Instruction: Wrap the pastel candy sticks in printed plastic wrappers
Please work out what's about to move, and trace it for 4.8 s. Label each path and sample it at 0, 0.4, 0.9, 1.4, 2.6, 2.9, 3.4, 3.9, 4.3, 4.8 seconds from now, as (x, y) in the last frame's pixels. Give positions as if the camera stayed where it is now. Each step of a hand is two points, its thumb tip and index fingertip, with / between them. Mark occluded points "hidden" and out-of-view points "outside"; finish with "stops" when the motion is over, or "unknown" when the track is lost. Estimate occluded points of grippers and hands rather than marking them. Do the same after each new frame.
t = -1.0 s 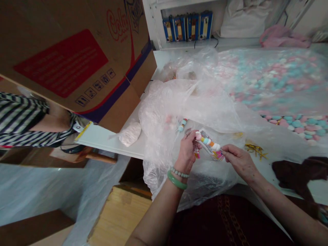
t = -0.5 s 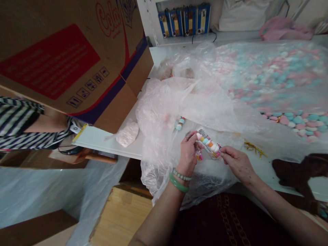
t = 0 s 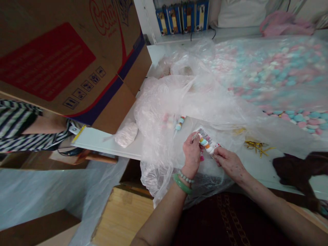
pastel candy stick: (206, 144) (204, 144) (206, 138) (211, 134) (206, 134) (217, 131) (214, 148) (213, 150) (211, 151) (209, 154)
printed plastic wrapper: (196, 139) (195, 140) (194, 145) (197, 144) (196, 146) (191, 142) (188, 140) stops
left hand: (199, 135)/(202, 135) (198, 136)/(200, 135) (186, 133)/(192, 132) (201, 144)/(202, 144) (199, 145)/(203, 146) (191, 140)/(193, 142) (187, 137)/(190, 138) (187, 136)/(188, 137) (190, 137)/(190, 138) (190, 138)/(190, 139)
right hand: (214, 155)/(216, 161) (211, 154)/(213, 159) (207, 156)/(206, 153) (210, 152)/(212, 155) (209, 147)/(207, 150) (219, 146)/(216, 148) (228, 162)/(221, 158) (233, 165)/(227, 156) (223, 163)/(218, 167) (223, 167)/(222, 175)

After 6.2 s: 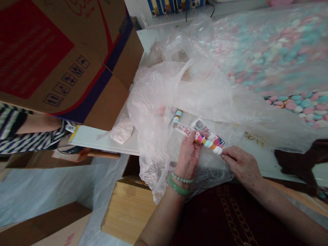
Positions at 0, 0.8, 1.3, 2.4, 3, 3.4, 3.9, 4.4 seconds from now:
pastel candy stick: (209, 144) (207, 148) (206, 143) (202, 141) (202, 139) (201, 141) (200, 142) (199, 140)
left hand: (195, 131)/(197, 132) (196, 131)/(200, 132) (197, 132)/(201, 135) (192, 130)/(199, 131) (191, 128)/(196, 126) (190, 126)/(195, 130) (192, 127)/(197, 131) (195, 130)/(203, 132)
right hand: (223, 156)/(221, 159) (218, 162)/(222, 166) (219, 156)/(220, 161) (210, 155)/(214, 160) (211, 153)/(214, 156) (211, 153)/(214, 156) (209, 154)/(213, 156) (211, 154)/(211, 160)

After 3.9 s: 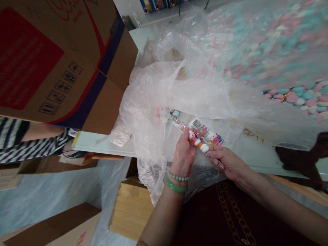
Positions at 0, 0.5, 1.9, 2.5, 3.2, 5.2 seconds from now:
pastel candy stick: (198, 142) (197, 140) (192, 134) (194, 132) (196, 143) (219, 138)
printed plastic wrapper: (184, 129) (185, 128) (190, 132) (194, 132) (196, 143) (219, 138)
left hand: (189, 128)/(193, 131) (192, 130)/(201, 132) (195, 130)/(198, 131) (209, 142)/(206, 149) (214, 142)/(217, 147) (216, 152)/(215, 155)
right hand: (207, 154)/(211, 156) (209, 154)/(209, 160) (205, 147)/(206, 153) (213, 149)/(203, 141) (212, 156)/(207, 153) (256, 145)/(250, 144)

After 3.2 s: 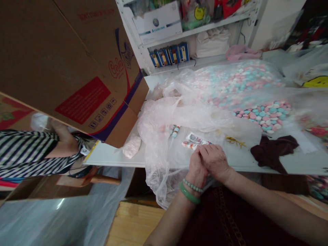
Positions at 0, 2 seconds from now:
pastel candy stick: (192, 146) (207, 142)
printed plastic wrapper: (192, 146) (207, 142)
left hand: (204, 144)/(206, 147) (206, 152)/(206, 155)
right hand: (203, 153)/(200, 153) (236, 147)/(233, 148)

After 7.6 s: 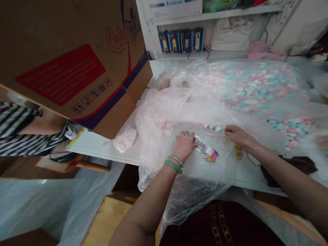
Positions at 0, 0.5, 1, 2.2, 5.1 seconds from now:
pastel candy stick: (214, 128) hidden hidden (210, 137) (208, 137)
printed plastic wrapper: (206, 149) (206, 149) (205, 147) (201, 144) (195, 145)
left hand: (196, 144)/(194, 137) (201, 146)/(198, 141) (197, 136)/(196, 138) (210, 145)/(208, 144) (205, 148)/(204, 149)

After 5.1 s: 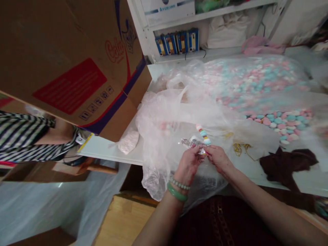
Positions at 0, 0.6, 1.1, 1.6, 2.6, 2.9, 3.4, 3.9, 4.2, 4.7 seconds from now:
pastel candy stick: (203, 135) (198, 136) (199, 138) (199, 133) (202, 132) (199, 133) (212, 141) (207, 149) stops
printed plastic wrapper: (193, 143) (193, 146) (192, 148) (195, 146) (195, 145) (192, 144) (185, 143) (185, 141) (184, 138) (187, 141)
left hand: (202, 145)/(201, 146) (197, 143)/(197, 148) (189, 144)/(190, 149) (189, 142)/(190, 145) (199, 146)/(201, 148) (200, 144)/(200, 144) (187, 140)/(189, 141) (187, 139)/(188, 140) (189, 137)/(187, 138) (195, 141)/(194, 142)
right hand: (202, 145)/(208, 153) (198, 152)/(203, 154) (199, 147)/(203, 154) (199, 148)/(201, 150) (202, 143)/(205, 150) (201, 143)/(205, 152) (220, 155)/(221, 162) (219, 161)/(216, 164) (221, 162)/(218, 162) (217, 163)/(217, 168)

